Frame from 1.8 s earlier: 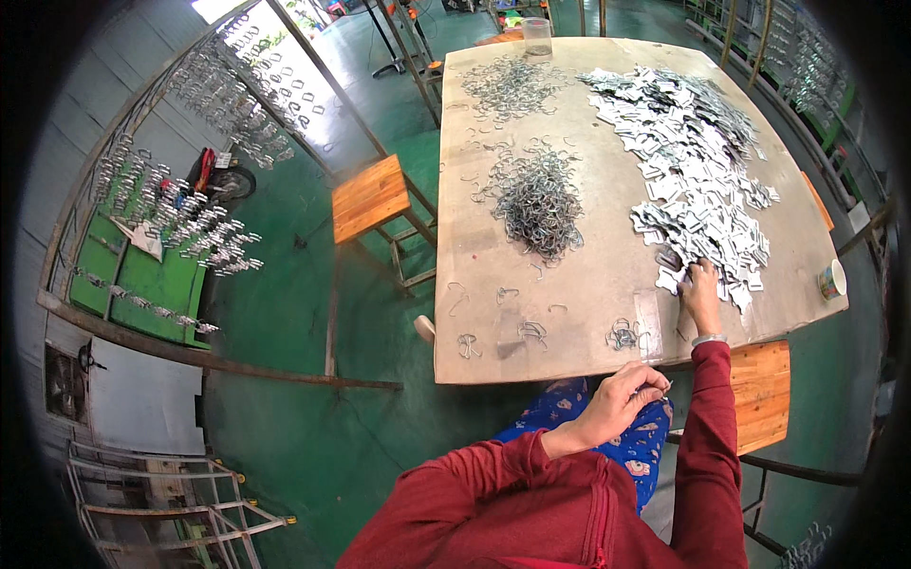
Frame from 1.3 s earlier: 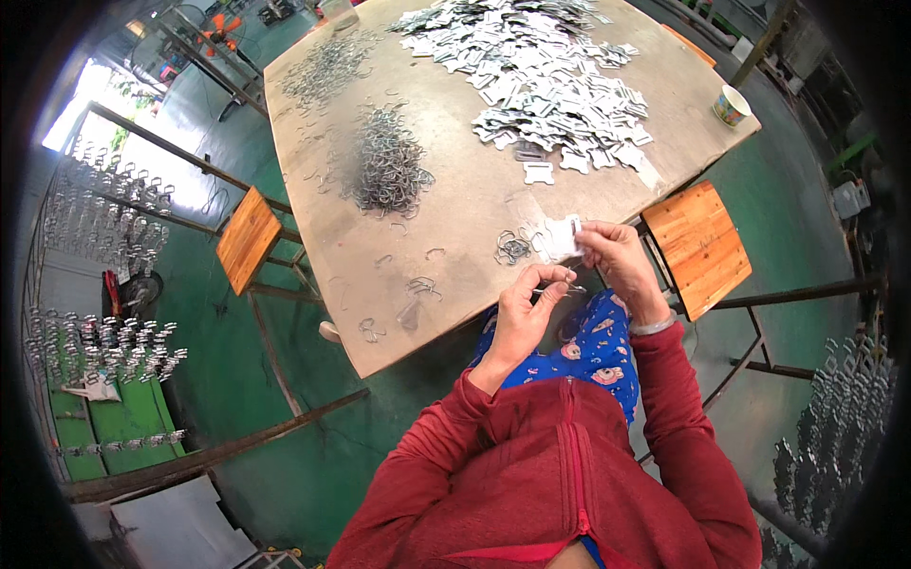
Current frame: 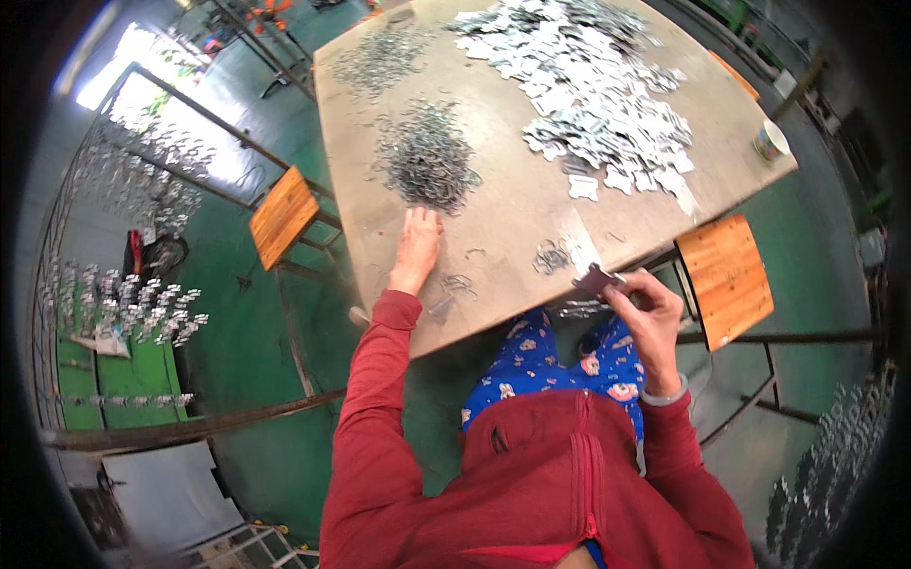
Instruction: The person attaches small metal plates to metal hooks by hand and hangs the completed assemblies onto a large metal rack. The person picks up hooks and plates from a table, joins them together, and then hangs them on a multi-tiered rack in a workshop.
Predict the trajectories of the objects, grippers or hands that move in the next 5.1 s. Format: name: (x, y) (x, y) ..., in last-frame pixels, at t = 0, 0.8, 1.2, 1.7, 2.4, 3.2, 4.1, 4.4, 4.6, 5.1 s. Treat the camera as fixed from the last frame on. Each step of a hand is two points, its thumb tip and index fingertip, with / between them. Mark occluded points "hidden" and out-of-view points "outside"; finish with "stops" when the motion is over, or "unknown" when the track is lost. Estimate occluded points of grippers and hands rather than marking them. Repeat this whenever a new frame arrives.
chain of linked metal plates: (581, 307) (587, 322) (589, 319) (598, 321) (600, 313) (607, 313) (613, 322) (613, 315) (578, 307) (576, 311)
flat notched metal plate: (595, 282) (601, 293) (601, 296) (606, 299) (612, 299) hidden hidden hidden hidden hidden
flat notched metal plate: (582, 186) (582, 186) (582, 186) (582, 186) (582, 186) (592, 194) (620, 259) (621, 265) (603, 282) (592, 285)
small wire hook: hidden hidden hidden (594, 279) (601, 279) (604, 295) (619, 290) hidden hidden hidden
left hand: (440, 227)/(436, 222) (443, 219)/(440, 214) (460, 217)/(458, 213) (585, 282)/(589, 277) (601, 285)/(603, 279) (598, 304)/(599, 300) (612, 295)/(613, 295) (612, 304)/(609, 297) (548, 273)/(536, 254) (423, 204)/(420, 205)
right hand: (611, 293)/(614, 289) (615, 305)/(619, 302) (615, 308)/(619, 304) (618, 310)/(619, 301) (616, 315)/(619, 301) (598, 202)/(592, 185) (627, 246)/(639, 245) (631, 252)/(639, 252) (618, 277)/(627, 276) (610, 280)/(615, 273)

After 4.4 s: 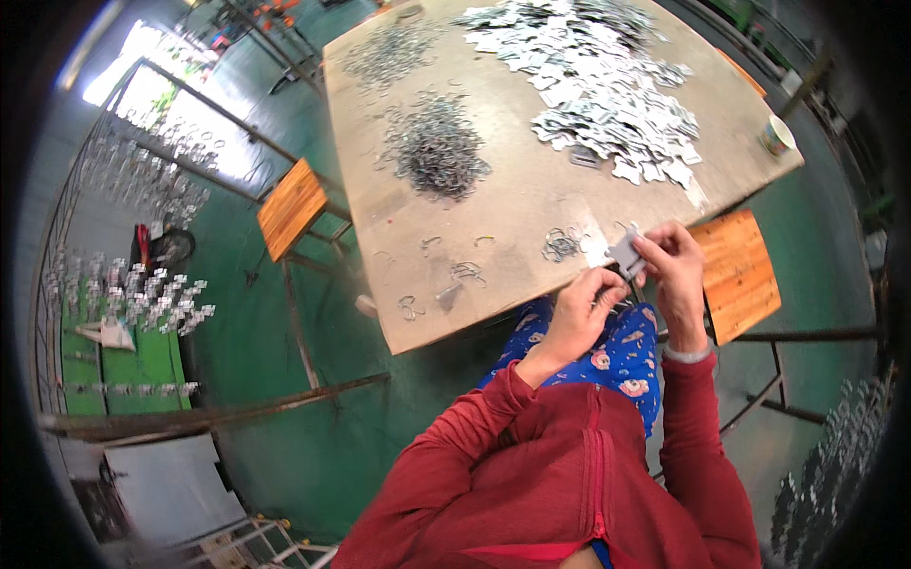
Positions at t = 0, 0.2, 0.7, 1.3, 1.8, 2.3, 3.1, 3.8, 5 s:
chain of linked metal plates: (621, 303) (586, 294) (584, 298) (595, 309) (606, 298) (619, 299) (620, 305) (592, 299) (600, 310)
flat notched metal plate: (628, 252) (610, 268) (600, 270) (608, 287) (619, 278) hidden hidden hidden hidden
flat notched metal plate: (626, 171) (626, 171) (626, 171) (626, 171) (626, 171) (633, 164) (647, 243) (628, 264) (625, 278)
left hand: (620, 292)/(617, 285) (555, 261)/(543, 242) (430, 196)/(427, 198) (602, 278)/(606, 270) (600, 275)/(603, 274) (604, 287)/(607, 284) (616, 280)/(618, 278) (505, 218)/(505, 210) (429, 214)/(427, 212)
right hand: (637, 239)/(646, 239) (625, 264)/(634, 262) (617, 267)/(623, 259) (617, 290)/(615, 281) (630, 278)/(627, 272) (628, 172)/(631, 167) (640, 252)/(638, 218) (630, 274)/(635, 264) (630, 282)/(634, 276)

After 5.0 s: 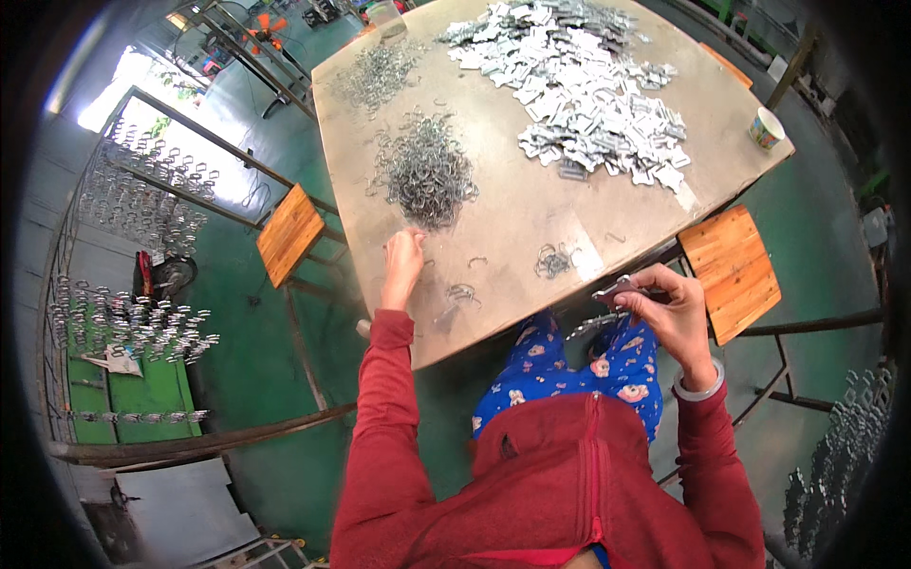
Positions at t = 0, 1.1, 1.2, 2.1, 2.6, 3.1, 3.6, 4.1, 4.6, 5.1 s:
chain of linked metal plates: (594, 323) (605, 323) (608, 319) (632, 311) (625, 318) (624, 318) (587, 314) (590, 324) (600, 333) (593, 305)
flat notched metal plate: hidden hidden hidden (685, 191) (631, 256) (633, 258) (618, 287) (626, 289) (633, 303) (647, 290)
small wire hook: (419, 235) (609, 295) (612, 298) (631, 296) (630, 286) hidden hidden hidden hidden hidden
left hand: (424, 233)/(422, 231) (603, 284)/(613, 282) (609, 287)/(618, 283) (623, 294)/(628, 291) (625, 293)/(627, 292) (619, 295)/(622, 295) (459, 222)/(456, 218) (490, 226)/(491, 220) (458, 281)/(459, 274) (458, 247)/(457, 240)
right hand: (623, 293)/(627, 288) (626, 311)/(630, 306) (629, 312)/(632, 306) (683, 187)/(676, 178) (646, 259)/(653, 260) (648, 263)/(657, 265) (632, 295)/(646, 293) (640, 298)/(654, 297) (645, 310)/(662, 307) (657, 296)/(675, 294)

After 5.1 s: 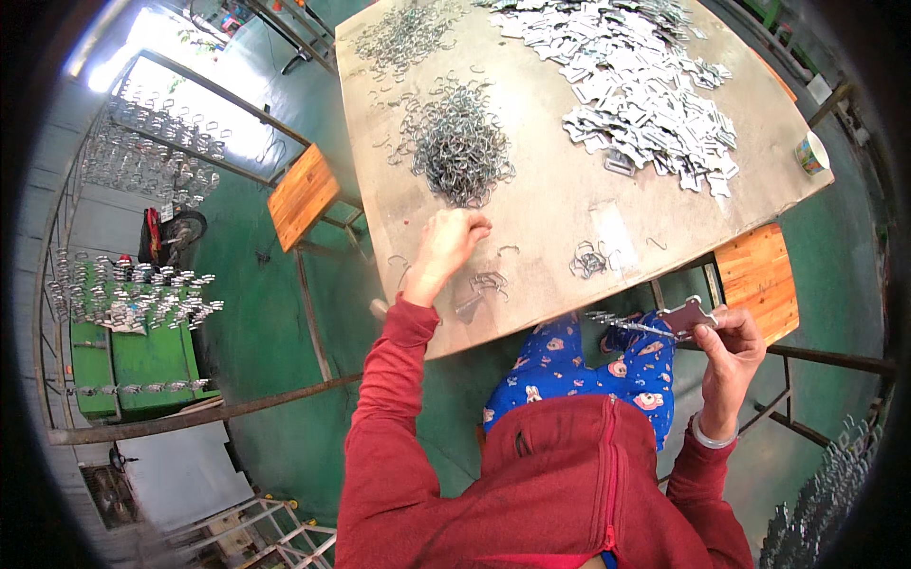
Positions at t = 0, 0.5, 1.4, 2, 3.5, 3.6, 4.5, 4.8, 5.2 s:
chain of linked metal plates: (631, 324) (639, 327) (645, 346) (643, 351) (678, 342) (710, 384) hidden hidden hidden
flat notched metal plate: (688, 317) (682, 310) (667, 322) (671, 327) (704, 325) (757, 342) hidden hidden hidden
small wire hook: hidden (516, 163) (667, 289) hidden hidden hidden hidden hidden hidden
small wire hook: hidden hidden hidden hidden (718, 327) (766, 339) hidden hidden hidden
left hand: (486, 233)/(485, 225) (516, 180)/(510, 176) (652, 309)/(659, 306) (516, 183)/(515, 176) (709, 313)/(710, 304) (743, 338)/(756, 332) (664, 295)/(668, 295) (652, 289)/(657, 287) (645, 287)/(650, 284)
right hand: (697, 325)/(714, 327) (693, 322)/(708, 323) (680, 334)/(688, 333) (684, 337)/(696, 338) (703, 327)/(720, 316) (740, 340)/(766, 332) unknown

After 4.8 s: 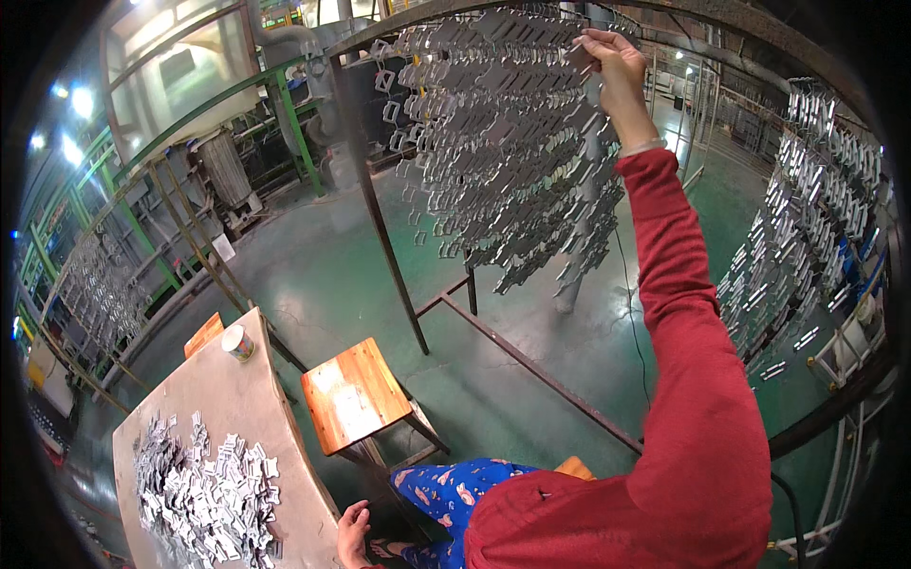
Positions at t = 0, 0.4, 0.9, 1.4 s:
chain of linked metal plates: (591, 213) (610, 172) (606, 208) hidden
flat notched metal plate: (582, 57) (614, 39) hidden hidden
small wire hook: (582, 33) (618, 20) hidden hidden
left hand: (366, 510)/(366, 502) (365, 518)/(365, 510) (365, 509)/(366, 501) (422, 510)/(421, 506)
right hand: (584, 40)/(584, 29) (617, 21)/(617, 18) (626, 20)/(627, 10) (322, 333)/(312, 323)

